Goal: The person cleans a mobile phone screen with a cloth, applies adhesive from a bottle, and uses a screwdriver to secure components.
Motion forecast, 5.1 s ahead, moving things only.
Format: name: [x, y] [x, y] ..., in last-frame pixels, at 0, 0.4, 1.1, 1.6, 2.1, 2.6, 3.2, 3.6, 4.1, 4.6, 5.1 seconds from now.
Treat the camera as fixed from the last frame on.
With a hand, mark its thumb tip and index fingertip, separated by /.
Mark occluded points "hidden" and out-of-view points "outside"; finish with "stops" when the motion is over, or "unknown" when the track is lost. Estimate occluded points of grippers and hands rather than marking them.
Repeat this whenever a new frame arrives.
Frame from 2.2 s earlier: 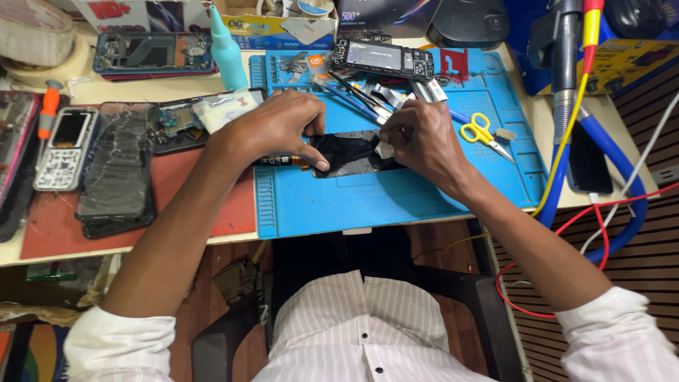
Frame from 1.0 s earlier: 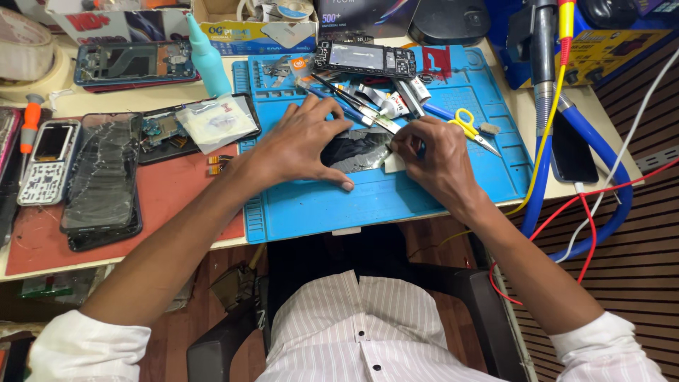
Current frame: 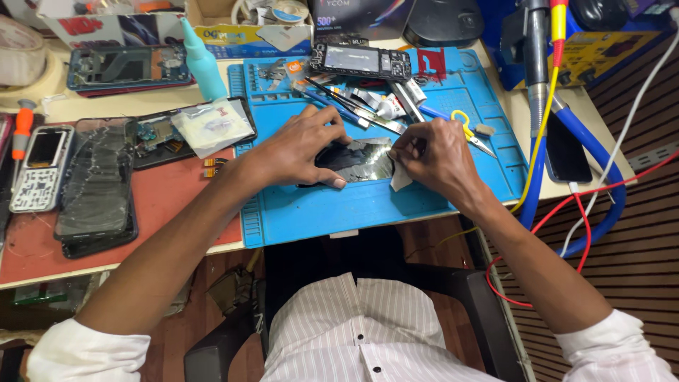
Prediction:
small white cloth: [400, 177] [398, 177] [396, 179] [395, 188] [389, 188] [400, 172] [391, 181] [404, 170] [389, 179] [406, 182] [377, 186]
right hand: [392, 148]/[394, 142] [397, 146]/[401, 141] [397, 149]/[400, 145] [394, 175]/[383, 170] [384, 183]/[371, 177] [391, 169]/[382, 164] [382, 175]/[374, 171] [393, 166]/[385, 162] [392, 175]/[385, 171] [400, 177]/[395, 172] [383, 180]/[374, 175]

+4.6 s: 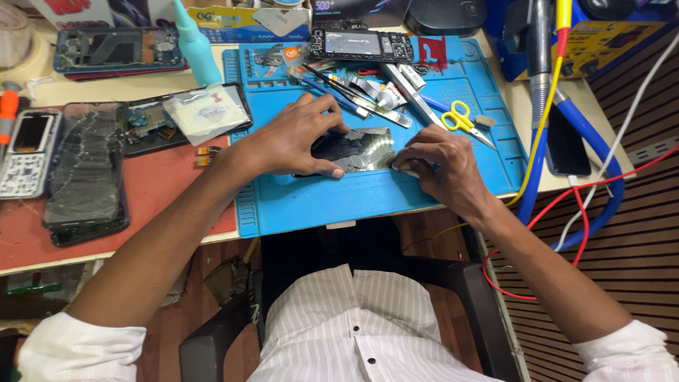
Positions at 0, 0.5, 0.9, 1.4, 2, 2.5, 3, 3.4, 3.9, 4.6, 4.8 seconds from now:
small white cloth: [410, 172] [380, 176] [383, 173] [405, 161] [409, 171] [388, 174] [394, 154] [398, 156] [369, 166] [364, 144] hidden
left hand: [339, 180]/[345, 131] [342, 180]/[347, 132] [342, 180]/[347, 131] [339, 181]/[344, 133] [340, 180]/[345, 131] [339, 180]/[343, 131] [340, 182]/[344, 132] [338, 181]/[343, 131] [325, 184]/[346, 132] stops
right hand: [403, 167]/[398, 162] [386, 170]/[377, 165] [381, 163]/[376, 159] [401, 158]/[394, 152] [409, 168]/[400, 163] [399, 170]/[387, 166] [397, 151]/[381, 148] [402, 153]/[385, 150] [364, 167]/[356, 161] [374, 164]/[358, 159] [365, 167]/[350, 163]

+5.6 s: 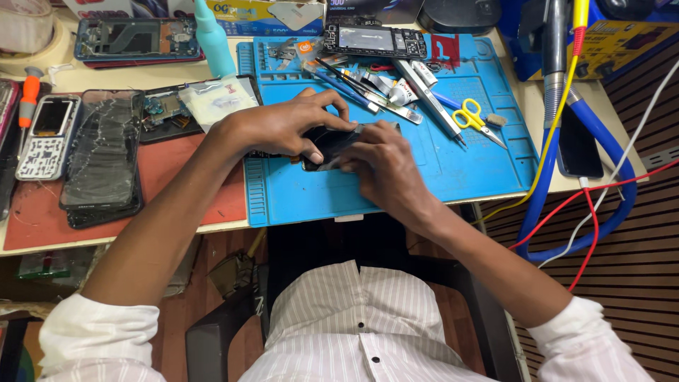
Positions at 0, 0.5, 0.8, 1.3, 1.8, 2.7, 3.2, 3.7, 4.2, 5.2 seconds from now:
small white cloth: hidden hidden [359, 141] [375, 139] [369, 137] hidden hidden hidden hidden [385, 147]
right hand: [358, 166]/[348, 162] [349, 166]/[340, 164] [359, 166]/[351, 162] [374, 164]/[364, 160] [367, 165]/[357, 163] [349, 169]/[339, 165] [349, 168]/[338, 163] [346, 169]/[337, 166] [348, 168]/[339, 166] [405, 148]/[398, 142]

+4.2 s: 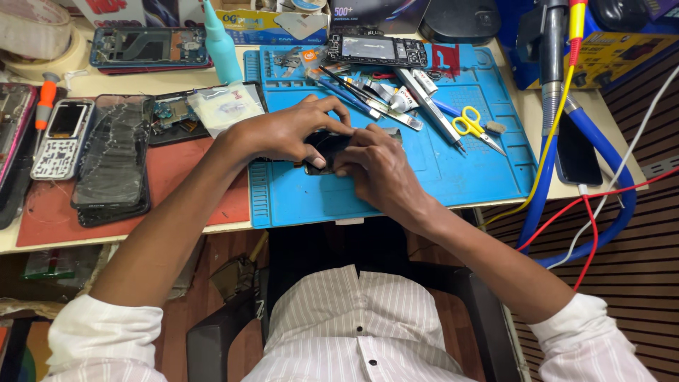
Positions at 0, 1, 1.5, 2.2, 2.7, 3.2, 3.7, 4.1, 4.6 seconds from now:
small white cloth: hidden [388, 150] [386, 145] [363, 132] [364, 134] [354, 129] [369, 120] [375, 106] [369, 107]
left hand: [317, 173]/[357, 132] [322, 169]/[357, 127] [371, 132]/[384, 100] [364, 116]/[366, 105] [362, 110]/[368, 121] [355, 90]/[362, 112] [346, 81]/[354, 73] [359, 120]/[361, 93] [355, 101]/[351, 91]
right hand: [351, 170]/[343, 168] [408, 151]/[401, 145] [394, 124]/[393, 111] [390, 125]/[386, 110] [395, 117]/[382, 108] [377, 128]/[371, 132] [390, 116]/[405, 93] [385, 115]/[385, 90] [380, 105]/[382, 98]

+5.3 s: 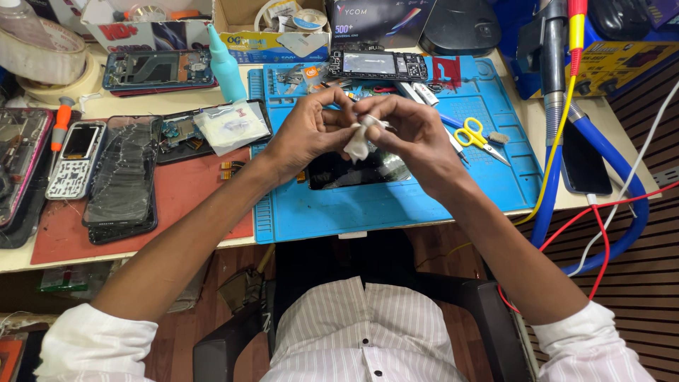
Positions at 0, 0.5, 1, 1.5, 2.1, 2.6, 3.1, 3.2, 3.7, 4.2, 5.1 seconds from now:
small white cloth: [361, 139] [337, 117] [328, 130] [320, 115] [320, 111] [321, 110] [316, 108] [314, 106] [278, 61] [309, 75] [353, 129]
teal squeeze bottle: [226, 72] [226, 72] [223, 77] [360, 68] [419, 148] [438, 128] [418, 135] [434, 136] [395, 75] [306, 110] [299, 88]
left hand: [359, 130]/[350, 116] [345, 125]/[345, 107] [337, 131]/[332, 117] [329, 119]/[327, 110] [328, 114]/[327, 103] [328, 114]/[326, 103] [324, 111]/[323, 102] [323, 112]/[322, 103] [284, 63]/[279, 49] [300, 67]/[300, 56] [355, 128]/[344, 109]
right hand: [373, 130]/[371, 125] [345, 104]/[344, 89] [223, 93]/[218, 45] [371, 92]/[361, 51] [421, 165]/[404, 135] [438, 142]/[426, 115] [416, 150]/[401, 124] [427, 149]/[415, 123] [398, 95]/[398, 66] [300, 117]/[305, 59] [367, 119]/[362, 118]

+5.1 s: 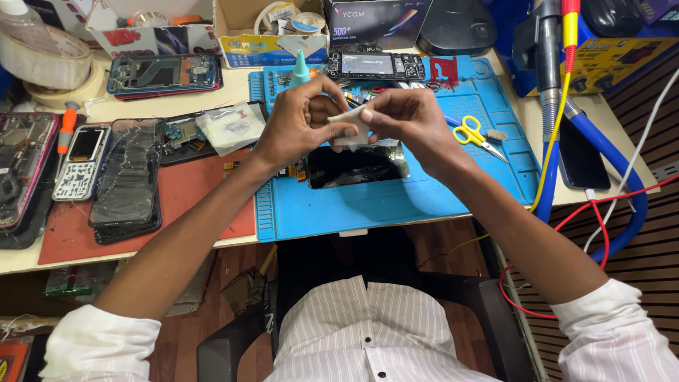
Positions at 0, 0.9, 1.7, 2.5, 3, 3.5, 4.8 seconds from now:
small white cloth: [350, 126] [355, 119] [330, 174] hidden hidden hidden hidden
left hand: [353, 126]/[341, 106] [347, 120]/[336, 113] [304, 173]/[300, 152] [304, 171]/[300, 152] [304, 174]/[302, 146] [301, 172]/[299, 150] [295, 171]/[284, 145]
right hand: [365, 116]/[360, 115] [358, 117]/[357, 108] [344, 170]/[332, 163] [363, 177]/[355, 174] [366, 171]/[359, 166] [350, 157]/[337, 156] [313, 165]/[311, 161]

